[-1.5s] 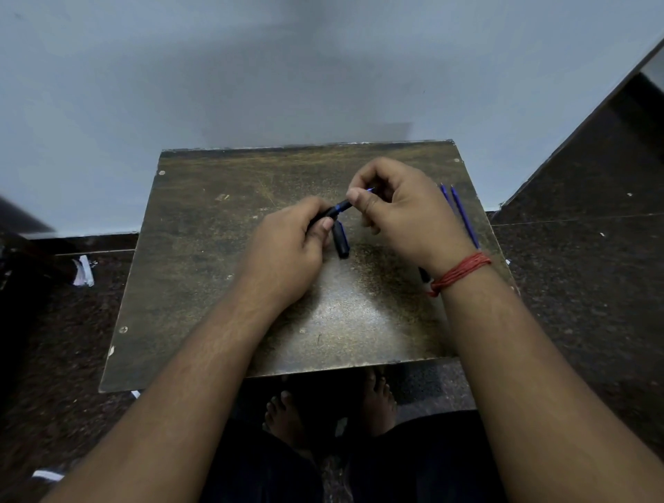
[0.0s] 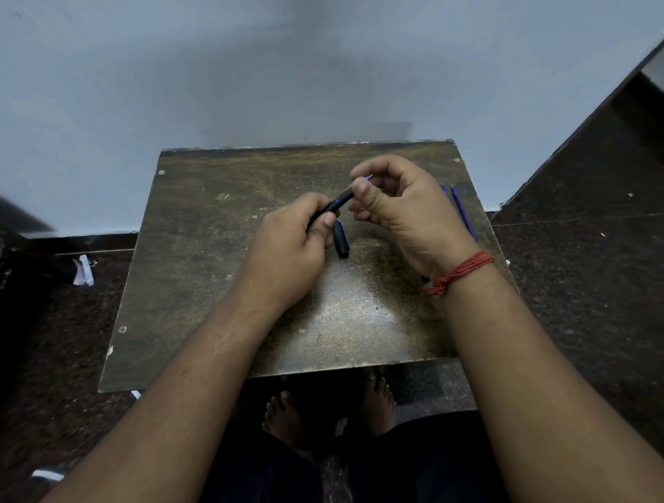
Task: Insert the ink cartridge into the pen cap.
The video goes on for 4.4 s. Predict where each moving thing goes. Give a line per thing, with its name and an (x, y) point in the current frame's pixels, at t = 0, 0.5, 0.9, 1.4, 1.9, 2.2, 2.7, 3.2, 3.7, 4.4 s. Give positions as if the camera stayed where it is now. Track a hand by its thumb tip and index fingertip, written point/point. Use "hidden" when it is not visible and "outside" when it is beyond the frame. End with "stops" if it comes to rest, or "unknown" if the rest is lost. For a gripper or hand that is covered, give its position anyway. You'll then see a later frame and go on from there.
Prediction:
black pen with blue tip: (330, 208) (331, 209) (330, 208) (315, 206) (298, 197) (311, 202) (320, 210) (316, 208) (313, 202) (321, 230)
black pen cap with blue clip: (340, 240) (340, 240) (340, 240) (340, 240) (335, 215) (382, 169) (356, 179) (342, 182) (337, 174) (323, 211)
left hand: (328, 214)/(337, 215) (331, 216)/(343, 214) (328, 213)/(337, 216) (317, 208)/(321, 210) (298, 200)/(302, 204) (310, 205)/(314, 209) (320, 214)/(324, 217) (316, 214)/(324, 216) (313, 208)/(316, 211) (330, 226)/(317, 223)
right hand: (351, 187)/(355, 183) (352, 187)/(352, 184) (349, 186)/(349, 187) (348, 177)/(348, 189) (332, 214)/(335, 212) (391, 163)/(392, 158) (365, 173)/(363, 165) (353, 178)/(350, 177) (329, 184)/(336, 159) (335, 207)/(336, 198)

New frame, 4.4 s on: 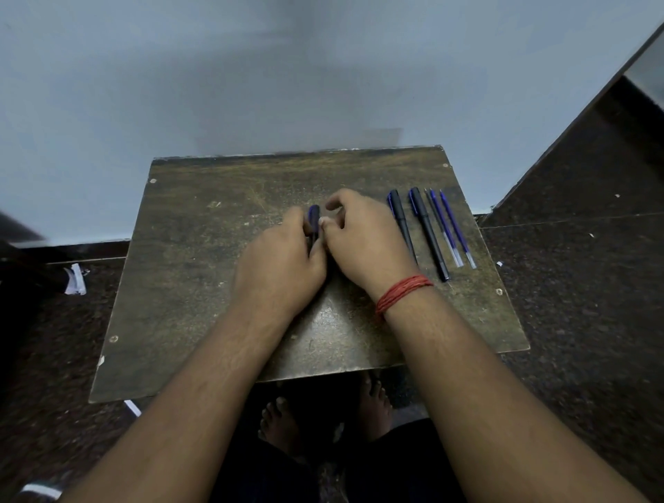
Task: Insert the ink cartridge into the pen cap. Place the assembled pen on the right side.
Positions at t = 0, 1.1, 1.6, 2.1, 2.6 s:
black pen with blue tip: (312, 236) (285, 237) (276, 233) (271, 209) hidden
black pen cap with blue clip: (313, 218) (281, 218) (270, 218) (271, 207) hidden
pair of capped black pens: (416, 231) (296, 229) (281, 234) (288, 208) hidden
bunch of blue ink refills: (449, 227) (449, 227) (449, 227) (418, 217) (394, 209)
left hand: (321, 232)/(308, 230) (289, 237)/(280, 226) (276, 240)/(272, 231) (335, 229)/(326, 225) (312, 223)/(306, 223)
right hand: (325, 214)/(327, 205) (300, 234)/(306, 221) (297, 236)/(291, 227) (420, 197)/(431, 188) (404, 221)/(402, 209)

